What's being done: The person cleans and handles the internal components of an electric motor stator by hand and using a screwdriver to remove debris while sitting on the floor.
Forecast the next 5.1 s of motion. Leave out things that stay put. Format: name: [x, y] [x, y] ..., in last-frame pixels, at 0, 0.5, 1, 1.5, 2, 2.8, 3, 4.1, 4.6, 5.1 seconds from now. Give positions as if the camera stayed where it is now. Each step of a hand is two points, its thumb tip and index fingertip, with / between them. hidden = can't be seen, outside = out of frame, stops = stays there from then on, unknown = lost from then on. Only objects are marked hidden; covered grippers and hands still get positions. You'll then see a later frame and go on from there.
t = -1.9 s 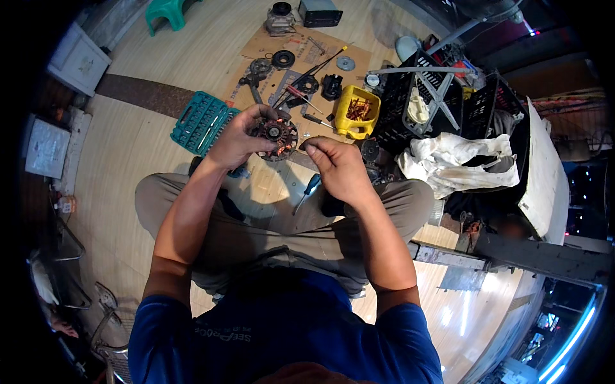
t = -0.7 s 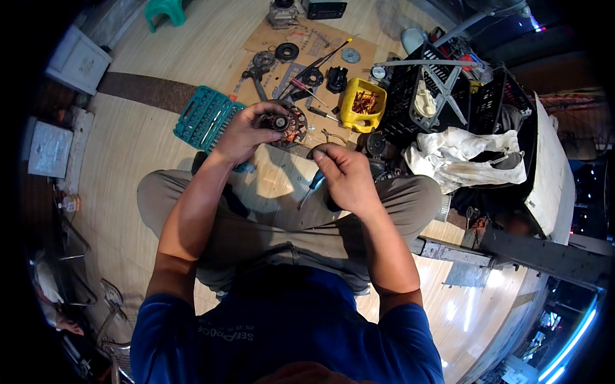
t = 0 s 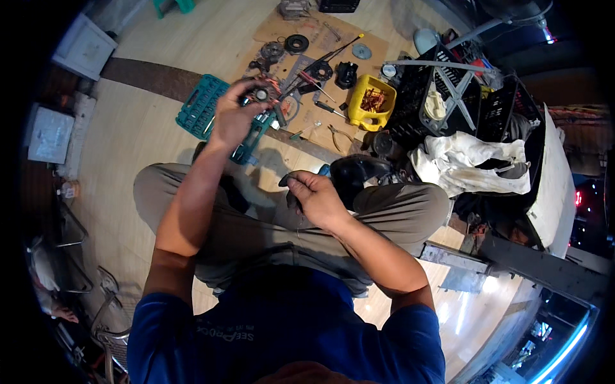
copper-wound motor armature: [260, 95] [247, 101] [242, 114] [252, 105] [276, 106] [290, 113] [279, 105] stops
yellow-handled cutting pliers: [338, 135] [338, 135] [334, 130] [331, 64] [251, 114] [304, 95] [324, 92] [303, 122] stops
left hand: [267, 107]/[267, 87] [246, 110]/[248, 89] [246, 119]/[246, 99] [256, 114]/[254, 93] [274, 117]/[273, 94] [288, 124]/[287, 100] [283, 117]/[279, 96] stops
right hand: [288, 181]/[282, 187] [349, 116]/[351, 118] [342, 136]/[345, 134] [340, 75]/[345, 69] [301, 118]/[304, 102] [306, 108]/[308, 97] [340, 92]/[328, 89] [318, 131]/[316, 103] stops

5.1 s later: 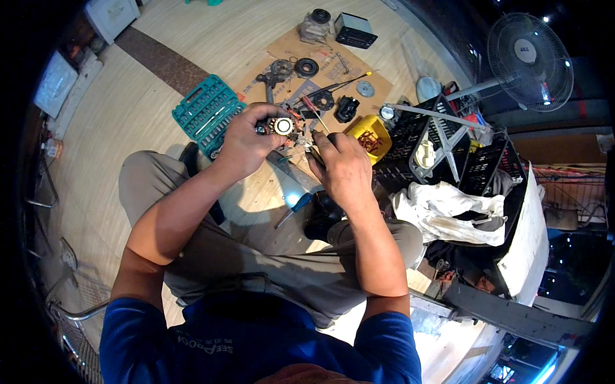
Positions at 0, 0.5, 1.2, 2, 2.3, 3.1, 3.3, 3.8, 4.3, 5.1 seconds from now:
copper-wound motor armature: [284, 128] [279, 123] [244, 125] [229, 144] [232, 146] stops
yellow-handled cutting pliers: [313, 151] [300, 142] [322, 165] [318, 166] [318, 175] [318, 175] hidden hidden hidden hidden
thin copper wire strand: hidden hidden hidden hidden hidden [292, 127] [305, 129] [284, 94] [275, 82] [276, 99]
left hand: [284, 138]/[285, 116] [282, 133]/[281, 115] [247, 132]/[247, 119] [231, 151]/[225, 142] [230, 151]/[228, 144] [287, 99]/[296, 102] [300, 122]/[304, 123] [277, 77]/[284, 78] [266, 61]/[273, 62] [272, 65]/[275, 74]
right hand: [315, 160]/[319, 135] [301, 155]/[308, 138] [318, 172]/[326, 170] [303, 165]/[313, 169] [265, 190]/[269, 203] [292, 134]/[287, 138] [295, 133]/[289, 133] [290, 100]/[283, 104] [281, 97]/[273, 101] [280, 118]/[278, 124]

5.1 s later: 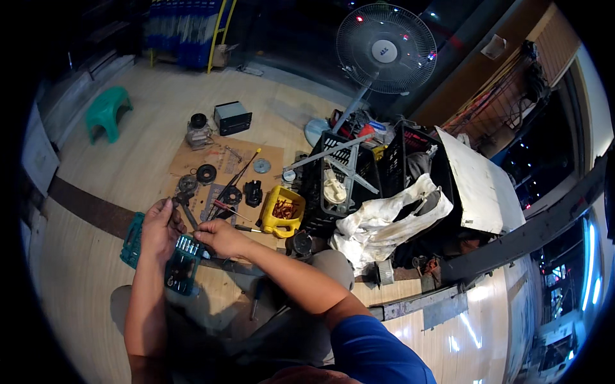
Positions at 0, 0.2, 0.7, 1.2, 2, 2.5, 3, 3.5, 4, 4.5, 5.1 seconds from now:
thin copper wire strand: [184, 223] [186, 225] [179, 225] [187, 229] [188, 223] [187, 227] [196, 226] [187, 228] [193, 227] stops
left hand: [168, 199]/[173, 204] [174, 203]/[178, 206] [159, 200]/[164, 201] [177, 208]/[183, 211] [180, 212]/[188, 212] [172, 212]/[181, 211] [192, 224]/[194, 226] [168, 209]/[178, 207] [187, 220]/[193, 221] [180, 212]/[189, 212] [187, 214]/[195, 212]
right hand: [195, 236]/[197, 240] [197, 236]/[198, 241] [194, 236]/[197, 237] [200, 237]/[205, 239] [194, 230]/[191, 237] [198, 238]/[200, 237] [199, 231]/[202, 233] [199, 241]/[201, 242] [199, 235]/[196, 240] [206, 243]/[211, 245] [201, 239]/[200, 247]

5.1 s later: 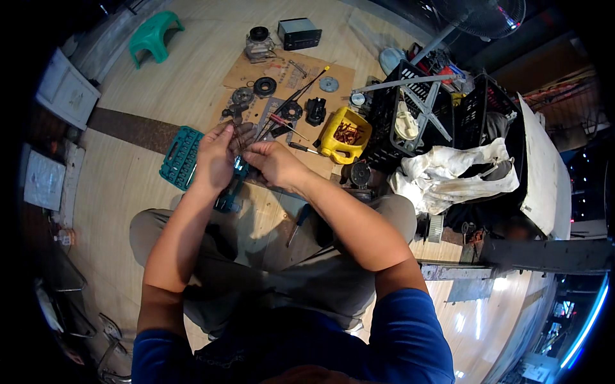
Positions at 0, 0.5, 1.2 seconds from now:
thin copper wire strand: [239, 144] [256, 159] [235, 142]
left hand: [231, 125]/[242, 123] [251, 163]/[250, 168] [220, 120]/[232, 113]
right hand: [245, 155]/[243, 164] [260, 161]/[262, 162] [248, 156]/[250, 161]

